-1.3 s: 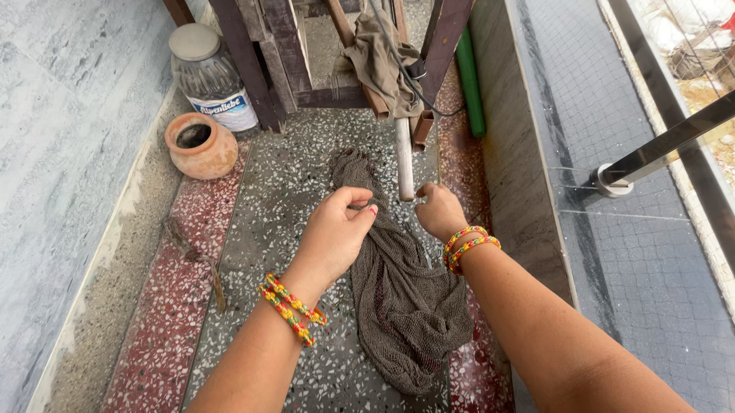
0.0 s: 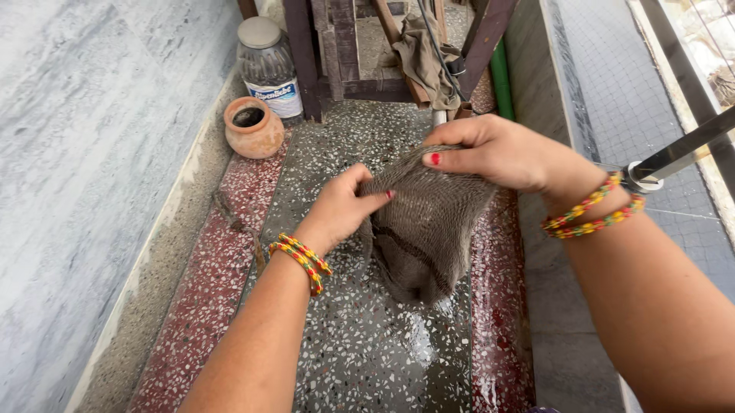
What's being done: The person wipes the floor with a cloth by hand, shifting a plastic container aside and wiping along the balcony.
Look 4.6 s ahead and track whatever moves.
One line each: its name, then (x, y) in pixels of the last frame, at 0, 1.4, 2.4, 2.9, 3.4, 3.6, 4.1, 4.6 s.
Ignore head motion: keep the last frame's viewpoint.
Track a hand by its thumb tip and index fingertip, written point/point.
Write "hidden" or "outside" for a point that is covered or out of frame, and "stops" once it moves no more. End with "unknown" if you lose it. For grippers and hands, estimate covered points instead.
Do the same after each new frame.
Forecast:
grey-brown woven floor cloth: (423, 224) (407, 129) (375, 224) (429, 217) (464, 194) (463, 196) (464, 172) (460, 163)
left hand: (388, 198)/(370, 195) (287, 141)/(300, 133) (361, 145)/(363, 140) (410, 112)/(411, 87) (406, 119)/(401, 96) (381, 150)/(374, 138) (356, 217)/(351, 185) (351, 216)/(353, 184)
right hand: (433, 164)/(421, 163) (556, 20)/(551, 20) (437, 228)/(415, 216) (423, 246)/(425, 239) (465, 203)/(473, 177) (441, 232)/(458, 211) (451, 184)/(461, 172) (457, 162)/(473, 155)

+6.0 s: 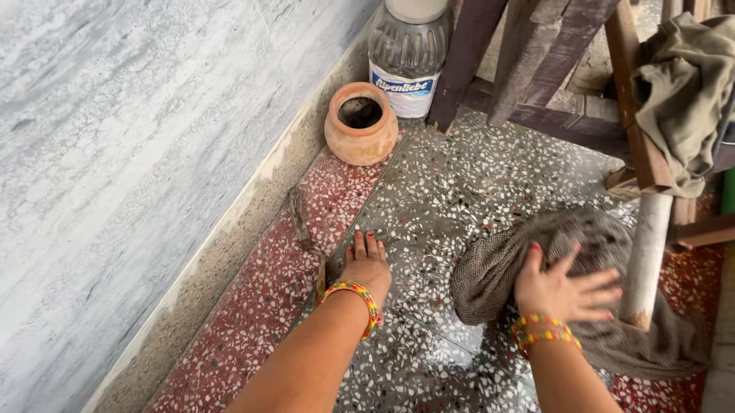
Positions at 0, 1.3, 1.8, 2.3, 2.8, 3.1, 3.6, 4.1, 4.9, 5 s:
grey-brown woven floor cloth: (563, 275) (563, 349) (412, 260) (258, 394) (491, 220) (617, 292) (348, 365) outside (419, 384) (441, 357)
small rusty hand trowel: (310, 247) (285, 256) (303, 219) (284, 214) (311, 231) (330, 240) (352, 274) (246, 270) (265, 287) (265, 287)
left hand: (376, 325)/(378, 239) (292, 286)/(292, 278) (296, 257)/(290, 253) (281, 248)/(277, 238) (306, 260)/(302, 249) (327, 268)/(322, 255) (343, 292)/(339, 285) (245, 294)/(242, 275) (348, 315)/(346, 279) (355, 321)/(349, 289)
right hand: (537, 246)/(580, 243) (538, 399)/(576, 378) (391, 317)/(381, 285) outside (479, 267)/(504, 236) (561, 315)/(605, 303) outside outside (414, 385)/(409, 318) (448, 337)/(451, 282)

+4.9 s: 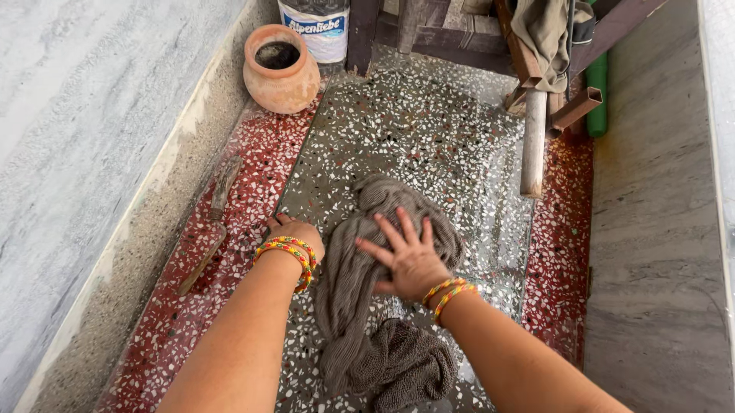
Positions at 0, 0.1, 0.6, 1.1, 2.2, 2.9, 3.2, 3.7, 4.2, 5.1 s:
grey-brown woven floor cloth: (373, 293) (390, 269) (483, 243) (483, 300) (471, 284) (481, 265) (484, 302) (500, 316) outside outside
left hand: (303, 254)/(296, 226) (310, 257)/(300, 234) (330, 272)/(301, 231) (401, 295)/(427, 259) (370, 262)/(345, 250) (411, 232)/(407, 225) (431, 213)/(429, 202) (452, 230)/(448, 218) (463, 364)/(456, 330) outside
right hand: (368, 293)/(357, 242) (393, 251)/(389, 206) (484, 271)/(501, 234) (465, 375)/(457, 342) (628, 253)/(629, 259) (460, 309)/(493, 267) (453, 359)/(496, 317) (456, 362)/(497, 317) outside outside/(449, 408)

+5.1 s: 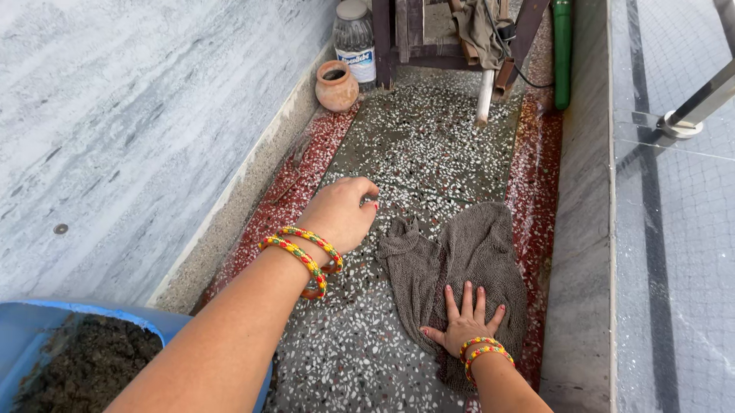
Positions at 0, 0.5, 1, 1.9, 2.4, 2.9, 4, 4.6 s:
grey-brown woven floor cloth: (459, 275) (454, 282) (437, 284) (363, 324) (413, 351) (413, 351) (471, 300) (500, 296)
left hand: (374, 205)/(372, 193) (385, 210)/(385, 200) (267, 246)/(273, 231) (273, 278)/(276, 269) (332, 293)/(338, 284) (546, 380)/(546, 363) (548, 348)/(548, 322) (585, 286)/(590, 293)
right hand: (422, 328)/(449, 288) (417, 327)/(446, 287) (401, 298)/(436, 278) (388, 353)/(406, 315) (540, 402)/(547, 367) outside outside outside

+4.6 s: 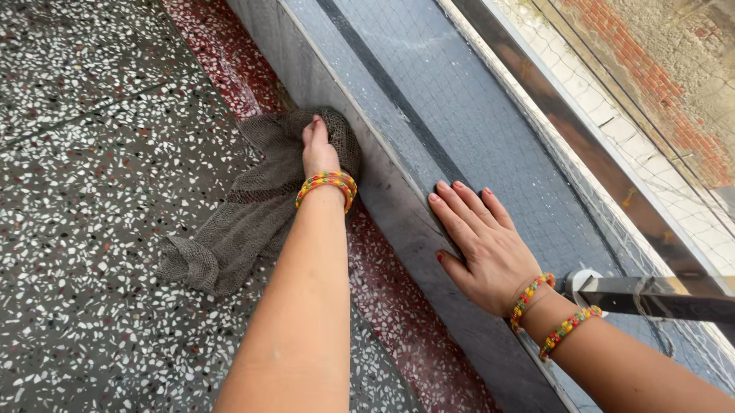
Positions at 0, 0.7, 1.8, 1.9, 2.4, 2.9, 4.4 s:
grey-brown woven floor cloth: (270, 189) (314, 249) (348, 303) (341, 310) (347, 373) outside (282, 388)
left hand: (314, 117)/(325, 119) (424, 306)/(395, 265) outside/(425, 345) outside/(424, 365) outside outside outside
right hand: (441, 254)/(435, 192) (437, 251)/(428, 192) (421, 236)/(408, 176) (415, 227)/(403, 168) (439, 302)/(413, 270) outside (313, 412)/(331, 357)

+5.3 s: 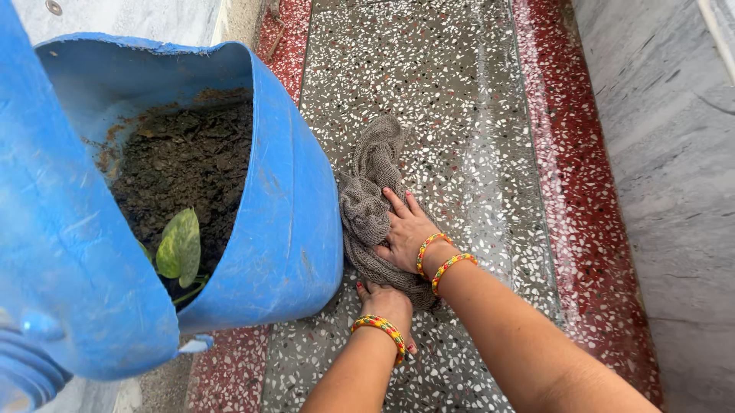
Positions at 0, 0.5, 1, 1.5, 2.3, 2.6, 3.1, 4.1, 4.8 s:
grey-brown woven floor cloth: (373, 206) (390, 209) (382, 228) (382, 247) (354, 317) stops
blue cut-open plastic jerrycan planter: (172, 206) (172, 206) (4, 159) hidden outside outside hidden outside outside
left hand: (413, 355)/(388, 296) (383, 218)/(373, 213) (226, 85)/(208, 60) (135, 261)/(21, 222) outside (258, 364)/(260, 366) outside/(78, 361) (438, 265)/(373, 278) (442, 114)/(393, 162)
right hand: (374, 254)/(389, 237) (378, 267)/(379, 233) (382, 266)/(396, 252) (387, 239)/(391, 229) (134, 146)/(114, 112) (161, 173)/(124, 140) (13, 281)/outside outside outside

